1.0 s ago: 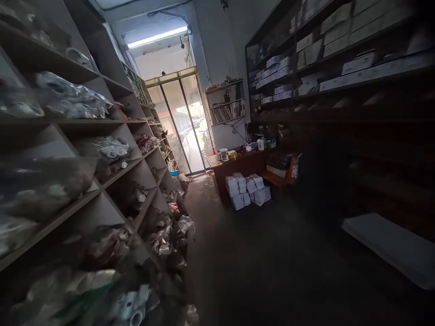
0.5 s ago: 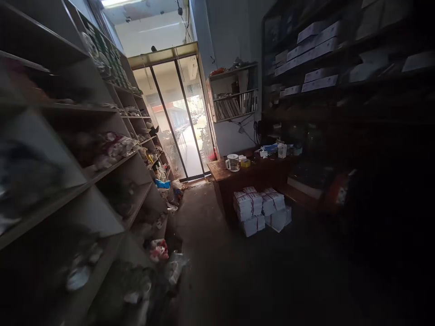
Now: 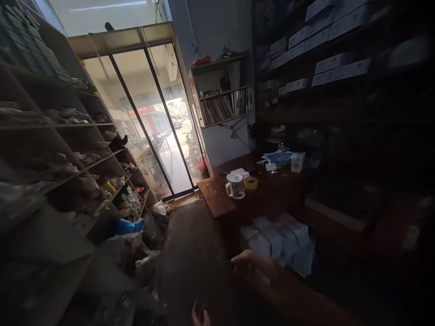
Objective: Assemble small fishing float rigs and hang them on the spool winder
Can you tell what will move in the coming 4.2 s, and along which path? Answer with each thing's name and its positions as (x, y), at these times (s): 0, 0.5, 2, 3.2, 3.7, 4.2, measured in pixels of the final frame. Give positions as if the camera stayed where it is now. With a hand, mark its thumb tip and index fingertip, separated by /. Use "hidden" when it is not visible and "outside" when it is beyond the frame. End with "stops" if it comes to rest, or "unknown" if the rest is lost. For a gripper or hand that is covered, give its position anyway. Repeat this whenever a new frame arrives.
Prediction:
glass kettle with white lid and handle: (236, 187) (236, 187) (238, 185) (223, 183) (224, 184) (231, 182)
small dark cup: hidden (219, 169) (217, 172) (215, 179) (215, 177) (213, 170)
left hand: (202, 293)/(192, 285) (207, 193)/(206, 193) (219, 180)/(219, 179) (217, 186)/(219, 185) (218, 186)/(220, 184) (215, 181)/(217, 178)
right hand: (246, 272)/(232, 266) (230, 177)/(231, 173) (231, 185)/(231, 189) (223, 179)/(224, 181) (225, 180)/(226, 183) (229, 180)/(230, 184)

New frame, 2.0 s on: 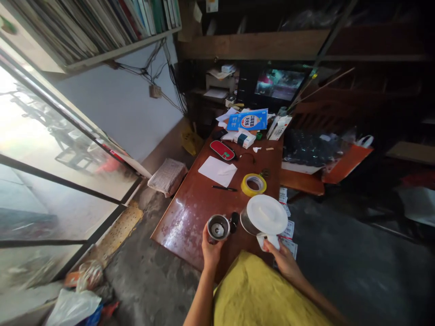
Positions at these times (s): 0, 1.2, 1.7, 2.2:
glass kettle with white lid and handle: (264, 219) (267, 264) (271, 263) (265, 235)
small dark cup: (218, 229) (231, 257) (232, 254) (229, 252)
left hand: (219, 231)/(211, 222) (233, 256)/(226, 242) (239, 259)/(227, 240) (236, 262)/(219, 236)
right hand: (266, 240)/(264, 244) (294, 280)/(309, 289) (300, 277)/(314, 289) (282, 250)/(288, 257)

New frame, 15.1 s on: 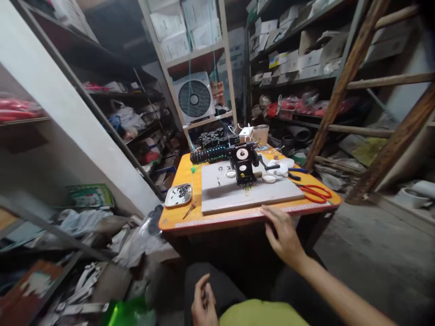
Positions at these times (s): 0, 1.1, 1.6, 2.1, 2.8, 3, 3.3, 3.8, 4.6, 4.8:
bunch of orange-tipped float pins: (190, 208) (190, 208) (190, 208) (190, 208) (213, 192) (213, 191) (213, 193) (211, 193) stops
bunch of gray-tipped float pins: (205, 297) (209, 185) (208, 213) (209, 207) (210, 200) (210, 200) (210, 201) (211, 202) (206, 202) (206, 201)
left hand: (211, 282)/(211, 278) (216, 178)/(219, 182) (218, 203)/(220, 213) (191, 208)/(189, 206) (215, 188)/(217, 195) (216, 188)/(218, 194) (215, 190)/(218, 198) stops
right hand: (269, 225)/(264, 208) (268, 198)/(266, 180) (224, 193)/(213, 194) (220, 189)/(216, 191) (215, 185)/(212, 186) (216, 184)/(215, 187) (216, 186)/(212, 187) (220, 187)/(216, 189) (226, 188)/(220, 188) (227, 187)/(220, 188)

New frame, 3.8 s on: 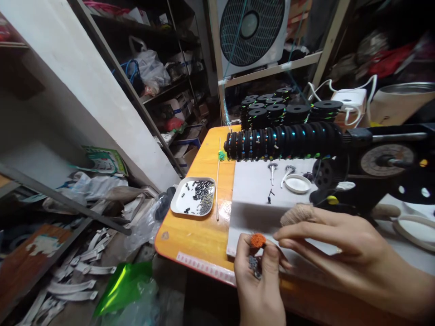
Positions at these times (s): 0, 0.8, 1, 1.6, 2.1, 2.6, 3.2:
bunch of orange-tipped float pins: (258, 242) (252, 243) (253, 243) (256, 245) (255, 248) (202, 232) (208, 228)
bunch of gray-tipped float pins: (255, 265) (242, 261) (241, 256) (243, 259) (241, 263) (201, 233) (270, 234)
left hand: (267, 242)/(273, 254) (265, 243)/(267, 259) (269, 244)/(269, 260) (273, 248)/(270, 259) (272, 247)/(274, 256) (201, 235)/(201, 232) (280, 236)/(285, 240)
right hand: (291, 241)/(280, 245) (310, 248)/(288, 242) (316, 250)/(289, 243) (312, 252)/(292, 246) (303, 275)/(300, 266) (300, 233)/(294, 239) (295, 234)/(286, 233)

